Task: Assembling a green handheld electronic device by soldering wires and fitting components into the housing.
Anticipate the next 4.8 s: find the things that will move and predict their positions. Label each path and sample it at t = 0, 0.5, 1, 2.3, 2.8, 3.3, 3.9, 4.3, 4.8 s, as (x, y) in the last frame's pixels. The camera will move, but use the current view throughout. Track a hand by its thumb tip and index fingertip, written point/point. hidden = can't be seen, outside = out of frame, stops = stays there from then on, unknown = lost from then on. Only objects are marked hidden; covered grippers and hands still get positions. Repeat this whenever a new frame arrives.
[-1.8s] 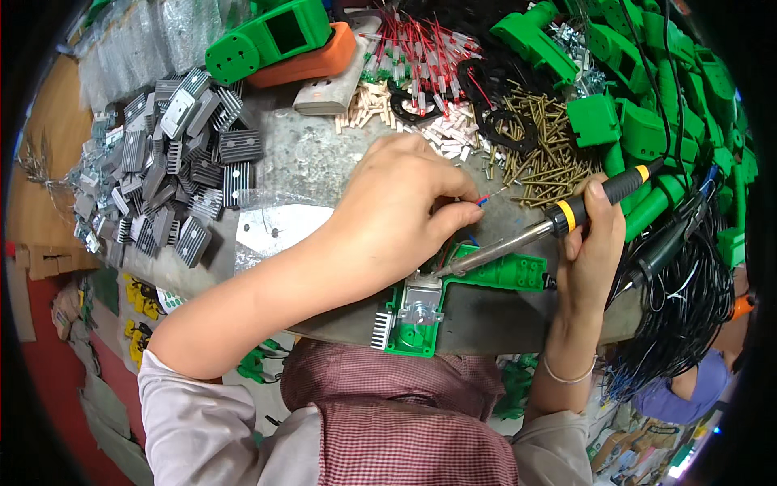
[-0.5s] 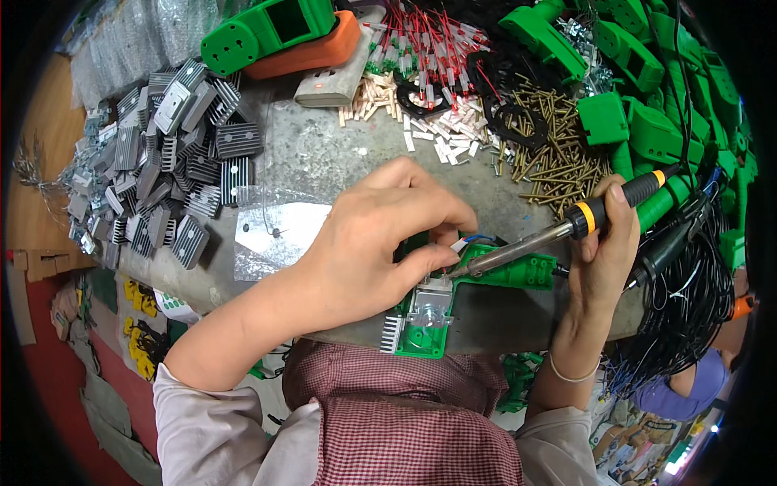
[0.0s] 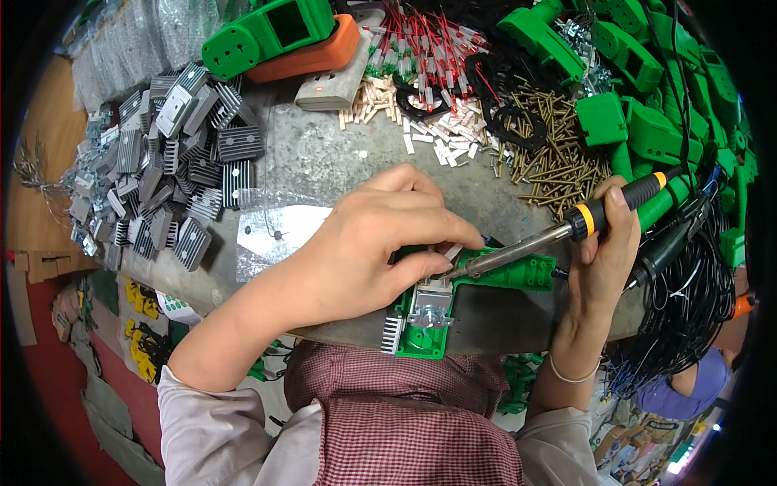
soldering iron with black and yellow handle: (578, 222) (577, 226) (579, 234) (587, 230) (587, 230) (569, 217) (565, 213) (568, 217) (570, 219)
thin solder wire: (266, 226) (266, 226) (266, 226) (266, 226) (266, 226) (315, 241) (381, 260) (433, 276) (437, 274)
left hand: (440, 267)/(464, 241) (440, 266)/(468, 238) (440, 269)/(465, 249) (437, 272)/(468, 251) (434, 267)/(469, 247) (419, 244)/(447, 212) (330, 241)/(336, 237) (411, 273)/(419, 266) (415, 272)/(420, 263)
right hand: (619, 181)/(599, 197) (617, 183)/(597, 199) (622, 193)/(602, 202) (628, 193)/(606, 202) (630, 189)/(610, 202) (600, 178)/(588, 189) stops

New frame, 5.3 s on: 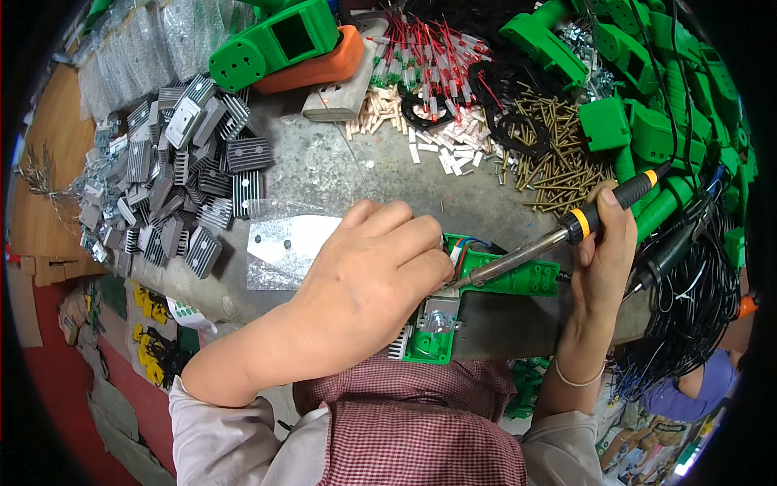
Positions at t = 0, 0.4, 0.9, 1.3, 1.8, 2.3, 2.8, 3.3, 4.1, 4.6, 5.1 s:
soldering iron with black and yellow handle: (574, 226) (572, 225) (572, 227) (589, 229) (593, 230) (685, 195) outside outside outside hidden hidden
red and blue wires with white sleeve: (456, 254) (456, 254) (456, 258) (460, 262) (457, 267) (459, 267) (464, 275) (455, 270) (455, 271) (451, 268) (449, 274)
left hand: (428, 285)/(438, 276) (393, 283)/(419, 244) (442, 271)/(469, 252) (446, 274)/(473, 251) (445, 279)/(469, 257) (453, 275)/(466, 261) (450, 287)/(472, 270) (442, 276)/(467, 261) (439, 281)/(467, 264) (440, 276)/(461, 259) (435, 286)/(451, 271)
right hand: (606, 183)/(592, 198) (601, 186)/(589, 194) (608, 185)/(589, 197) (622, 190)/(606, 203) (626, 196)/(611, 204) (723, 170)/(707, 170) outside (543, 219)/(571, 140) (424, 341)/(458, 295) (423, 341)/(453, 294) (423, 347)/(446, 307)

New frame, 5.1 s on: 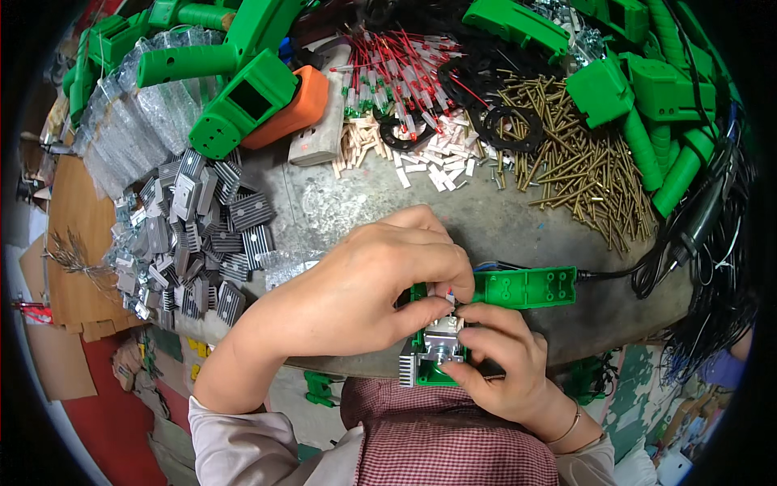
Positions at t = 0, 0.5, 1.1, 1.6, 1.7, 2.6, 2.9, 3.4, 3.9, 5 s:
soldering iron with black and yellow handle: hidden hidden outside (659, 79) (662, 203) (599, 245) (602, 245) (617, 246) (672, 79) hidden
red and blue wires with white sleeve: (450, 298) (457, 289) (459, 293) (450, 280) (454, 273) (458, 289) (459, 289) (459, 290) (460, 293) (458, 298)
left hand: (440, 310)/(453, 294) (446, 302)/(461, 284) (451, 302)/(464, 290) (441, 283)/(456, 271) (445, 293)/(464, 271) (451, 297)/(460, 280) (450, 296)/(457, 283) (453, 297)/(457, 283) (451, 299)/(461, 289) (450, 311)/(465, 298)
right hand: (444, 367)/(458, 328) (447, 357)/(457, 319) (406, 18)/outside unknown

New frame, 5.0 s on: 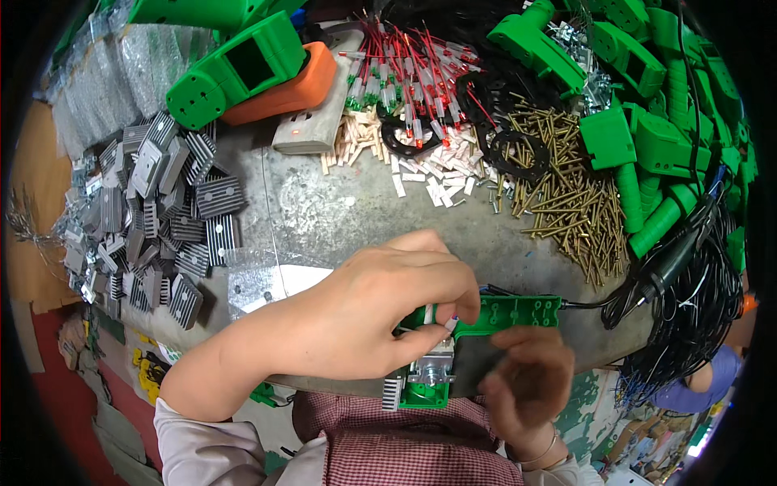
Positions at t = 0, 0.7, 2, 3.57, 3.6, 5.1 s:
green housing half with metal blade: (459, 327) (458, 324) (455, 321) (445, 317) (443, 317) (434, 316)
left hand: (438, 334)/(458, 323) (440, 336)/(459, 318) (437, 325)/(447, 312) (409, 339)/(414, 309) (414, 336)/(417, 300) (420, 399)/(423, 356)
right hand: (478, 376)/(510, 348) (429, 389)/(468, 355) (426, 377)/(451, 339) (419, 379)/(445, 343) (420, 377)/(448, 339) (574, 303)/(579, 285)

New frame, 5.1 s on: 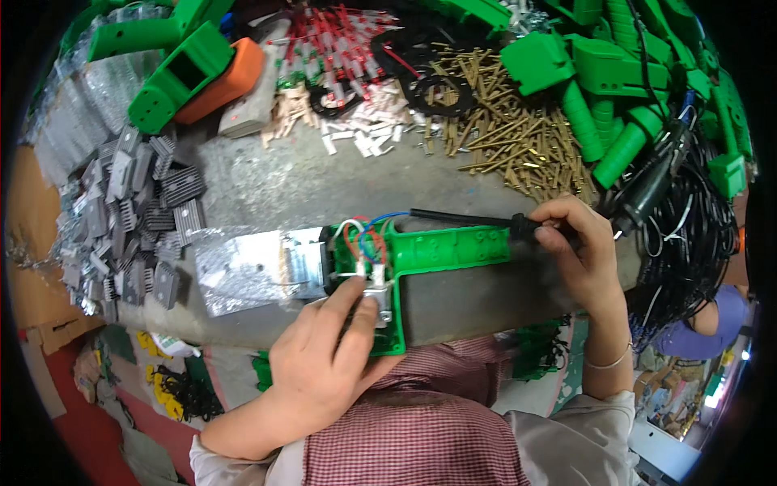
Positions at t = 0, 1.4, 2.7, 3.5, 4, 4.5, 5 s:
green housing half with metal blade: (379, 261) (384, 258) (384, 257) (365, 253) (355, 257) (355, 260) (383, 256)
black power cord: (527, 226) (537, 256) (537, 252) (520, 251) stops
red and blue wires with white sleeve: (378, 267) (377, 268) (380, 258) (357, 263) (357, 263) (365, 258) (373, 254)
left hand: (388, 353)/(371, 302) (387, 335)/(376, 311) (387, 319)/(374, 316) (381, 323)/(375, 322) (385, 325)/(375, 325) (386, 324)/(374, 320) (386, 330)/(390, 288)
right hand: (537, 239)/(538, 219) (424, 271)/(393, 252) (434, 289)/(411, 260) (406, 267)/(379, 250) (386, 271)/(361, 244) (389, 278)/(362, 253) (423, 273)/(394, 248)

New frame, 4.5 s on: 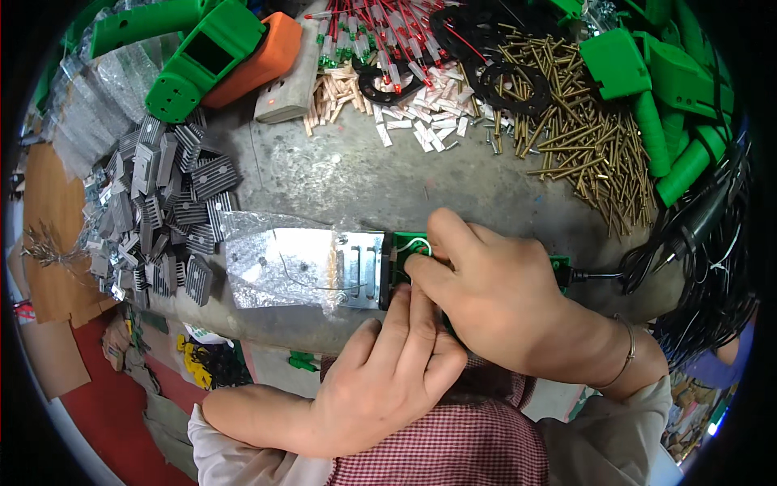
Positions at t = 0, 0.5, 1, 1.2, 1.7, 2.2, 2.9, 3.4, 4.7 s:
green housing half with metal blade: (406, 267) (436, 267) (412, 255) (426, 265) (441, 257) (432, 263) (432, 253) (434, 257) (417, 277)
green housing cover: (556, 6) (556, 6) (556, 6) (556, 6) outside (611, 272) (712, 296) (672, 320) (474, 290)
red and blue wires with white sleeve: (419, 271) (429, 267) (417, 262) (419, 269) (440, 263) (420, 268) (423, 255) (423, 258) hidden
left hand: (433, 337)/(422, 334) (432, 342)/(442, 300) (429, 359)/(452, 287) (430, 355)/(452, 287) (433, 355)/(478, 275) (426, 333)/(458, 281) (429, 359)/(466, 271) (432, 333)/(463, 273) (393, 362)/(398, 321)
right hand: (440, 288)/(414, 260) (479, 288)/(451, 262) (462, 287)/(442, 249) (562, 265)/(545, 226) (538, 6)/outside (596, 309)/(628, 236) (662, 293)/(650, 260) (623, 271)/(621, 232) (511, 289)/(495, 233)

